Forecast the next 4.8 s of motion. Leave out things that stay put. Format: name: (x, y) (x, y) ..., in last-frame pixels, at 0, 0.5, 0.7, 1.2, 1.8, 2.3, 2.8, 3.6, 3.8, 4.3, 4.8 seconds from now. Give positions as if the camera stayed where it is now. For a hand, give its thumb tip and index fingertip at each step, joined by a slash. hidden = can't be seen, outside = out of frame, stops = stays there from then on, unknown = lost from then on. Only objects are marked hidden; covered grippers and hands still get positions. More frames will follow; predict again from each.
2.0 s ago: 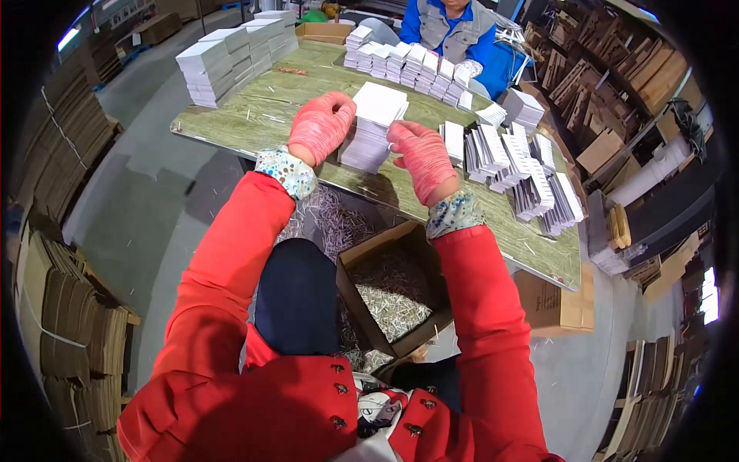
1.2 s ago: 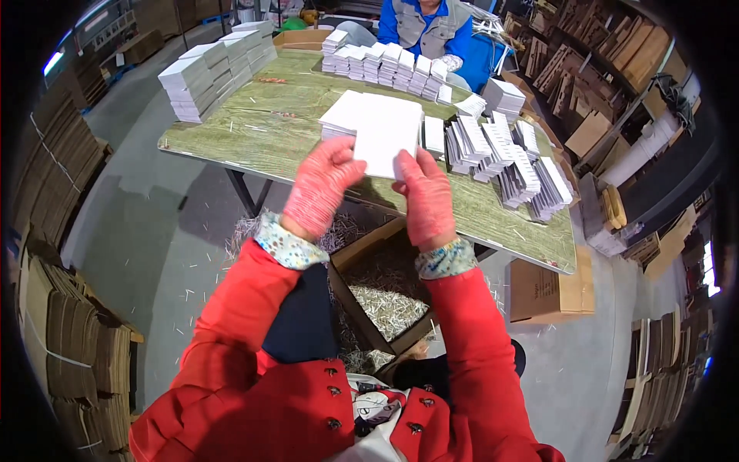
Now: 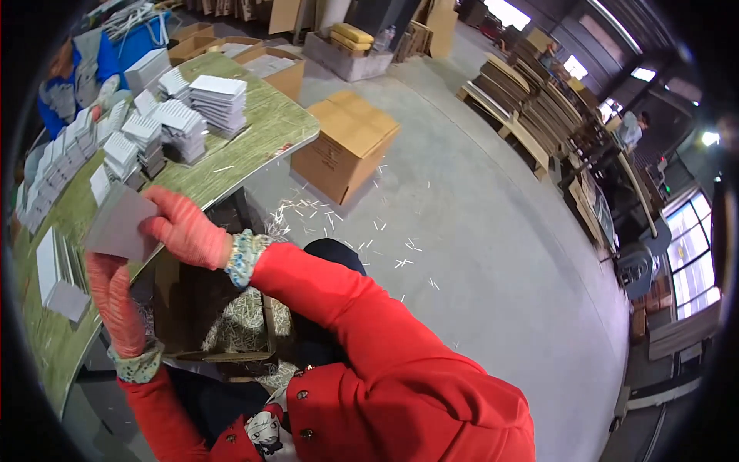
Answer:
bunch of white die-cut cardboard cards: (122, 222) (152, 205) (167, 213) (165, 268) (140, 311) (147, 326) (175, 335) (192, 343) (195, 340) (196, 337) (224, 389)
left hand: (115, 261)/(107, 232) (140, 224)/(139, 210) (148, 216)/(151, 208) (128, 243)/(154, 245) (109, 284)/(137, 280) (102, 300)/(126, 303) (134, 303)/(152, 307) (153, 302)/(166, 308) (155, 301)/(170, 308) (158, 304)/(175, 310) (188, 367)/(204, 372)
right hand: (146, 230)/(140, 212) (170, 199)/(165, 178) (165, 188)/(160, 182) (149, 210)/(152, 233) (116, 284)/(132, 290) (129, 310)/(134, 305) (161, 328)/(161, 321) (178, 331)/(183, 320) (179, 325)/(183, 317) (189, 333)/(195, 320) (209, 356)/(215, 358)

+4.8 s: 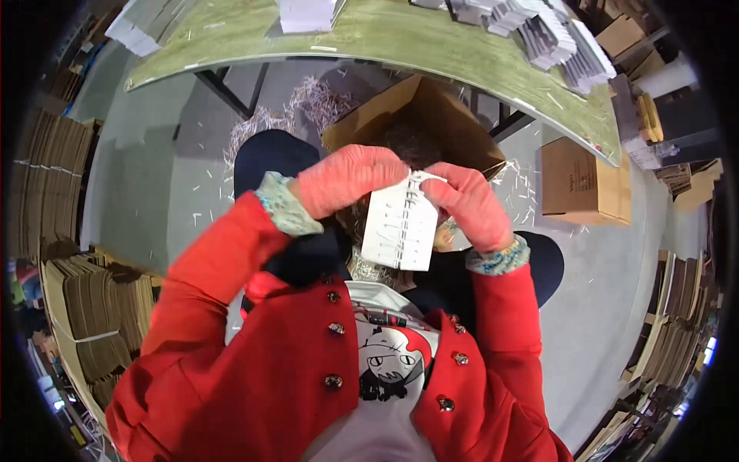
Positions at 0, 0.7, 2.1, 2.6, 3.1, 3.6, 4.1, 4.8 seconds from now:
bunch of white die-cut cardboard cards: (400, 223) (382, 266) (434, 213) (440, 227) (427, 231) (419, 198) (396, 177) (326, 77)
bunch of white slotted cardboard strips: hidden (439, 276) (443, 186) (445, 194) (423, 191) (426, 177) (436, 192) (339, 60)
left hand: (399, 164)/(397, 186) (369, 245)/(365, 249) (400, 198)/(412, 183) (404, 213)/(415, 200) (404, 232)/(413, 208) (385, 201)/(394, 179) (368, 160)/(380, 143) (297, 74)/(311, 50)
right hand: (427, 183)/(418, 189) (457, 260)/(454, 264) (477, 190)/(473, 190) (483, 185)/(475, 193) (444, 196)/(447, 181) (493, 182)/(491, 154) (444, 181)/(429, 144) (352, 59)/(341, 44)

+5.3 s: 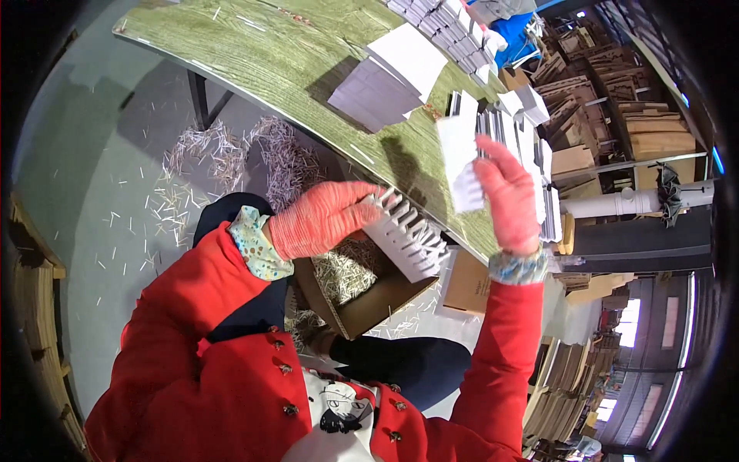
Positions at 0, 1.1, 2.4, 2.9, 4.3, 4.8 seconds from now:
bunch of white die-cut cardboard cards: (405, 237) (391, 228) (391, 238) (380, 241) (398, 292) (506, 242)
bunch of white slotted cardboard strips: (461, 162) hidden hidden hidden hidden (479, 125)
single slotted cardboard strip: hidden hidden (313, 321) (366, 313) hidden hidden
left hand: (378, 216)/(389, 202) (372, 219)/(371, 210) (378, 213)/(377, 221) (372, 218)/(368, 227) (414, 269)/(398, 277) (465, 242)/(463, 234)
right hand: (476, 165)/(474, 140) (402, 314)/(392, 310) (322, 323)/(320, 313) (377, 324)/(376, 306) (422, 299)/(429, 274) (498, 258)/(525, 233)

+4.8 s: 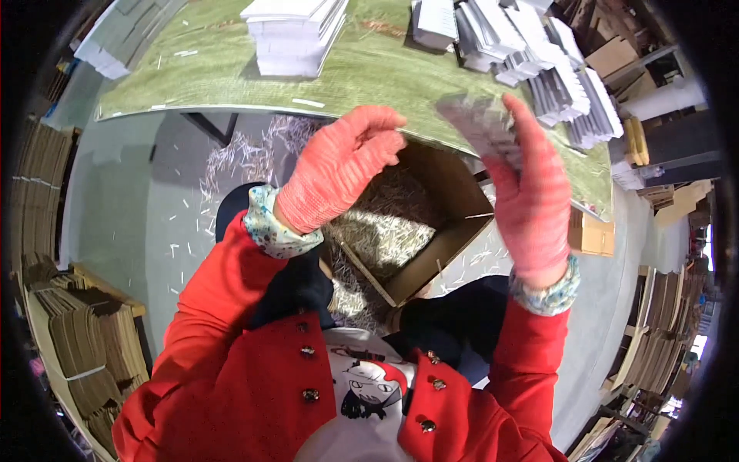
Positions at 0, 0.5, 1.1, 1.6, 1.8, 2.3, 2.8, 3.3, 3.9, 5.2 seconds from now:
bunch of white die-cut cardboard cards: (483, 127) (478, 99) (470, 173) (443, 200) (457, 184) (424, 211) (422, 172) (433, 225) (456, 207) (454, 231)
left hand: (397, 146)/(405, 137) (436, 96)/(442, 85) (462, 129)/(466, 131) (470, 134)/(475, 177) (470, 125)/(470, 155) (439, 126)/(455, 173) (411, 110)/(412, 123) (459, 150)/(467, 189) (469, 161)/(463, 170) (471, 182)/(473, 211)
right hand: (485, 158)/(506, 102) (482, 119)/(494, 84) (504, 151)/(504, 147) (488, 154)/(484, 168) (490, 159)/(496, 176) (479, 168)/(477, 199) (463, 194)/(474, 173) (492, 208)/(481, 214) (467, 213)/(482, 211) (476, 228)/(468, 248)

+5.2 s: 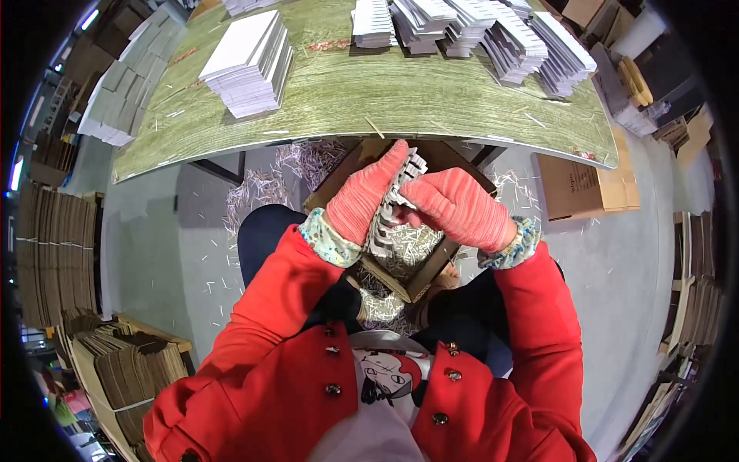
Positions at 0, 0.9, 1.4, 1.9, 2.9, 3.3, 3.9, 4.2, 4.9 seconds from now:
bunch of white die-cut cardboard cards: (393, 204) (381, 190) (407, 203) (398, 198) (378, 189) (395, 200) (378, 184) (397, 208) (389, 196)
left hand: (400, 153)/(416, 181) (358, 136)/(381, 153) (397, 146)/(420, 173) (381, 130)/(399, 155) (352, 138)/(381, 152) (387, 145)/(415, 160) (358, 145)/(376, 138) (380, 150)/(408, 162) (379, 153)/(389, 152)
right hand: (402, 194)/(412, 217) (410, 191)/(420, 179) (408, 210)/(426, 211) (409, 211)/(420, 212) (403, 209)/(411, 216) (404, 216)/(412, 219) (423, 200)/(427, 196) (402, 236)/(406, 229) (400, 234)/(422, 238)

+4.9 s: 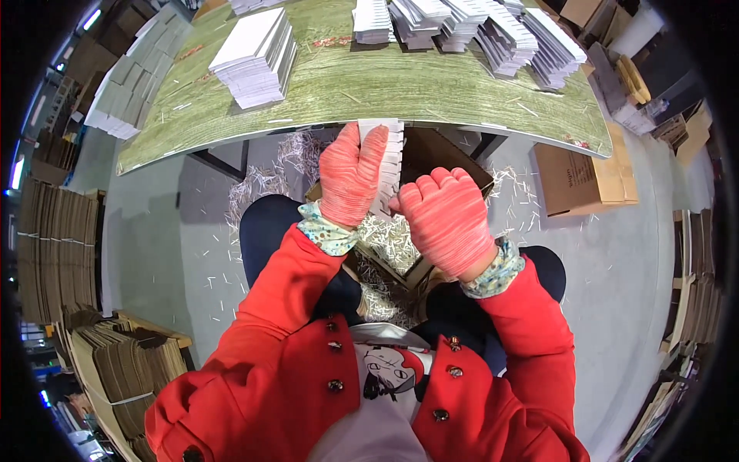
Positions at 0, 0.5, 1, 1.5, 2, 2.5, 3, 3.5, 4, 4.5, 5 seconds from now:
bunch of white die-cut cardboard cards: (387, 165) (385, 170) (389, 163) (399, 164) (395, 176) (383, 187) (374, 189) (401, 202) (378, 208) (359, 253) (398, 289)
left hand: (377, 125)/(387, 128) (362, 127)/(385, 128) (363, 127)/(375, 118) (375, 125)/(396, 130) (382, 134)/(405, 156) (369, 146)/(388, 162) (347, 145)/(376, 153) (393, 166)/(416, 186) (348, 171)/(373, 168) (316, 214)/(350, 207) (372, 256)/(398, 238)
right hand: (398, 201)/(418, 204) (422, 197)/(422, 207) (428, 176)/(430, 167) (411, 200)/(417, 198) (407, 204)/(409, 219) (393, 231)/(405, 231) (398, 235)/(407, 223) (406, 252)/(417, 252) (404, 263)/(408, 263) (397, 293)/(398, 278) (434, 298)/(432, 286)

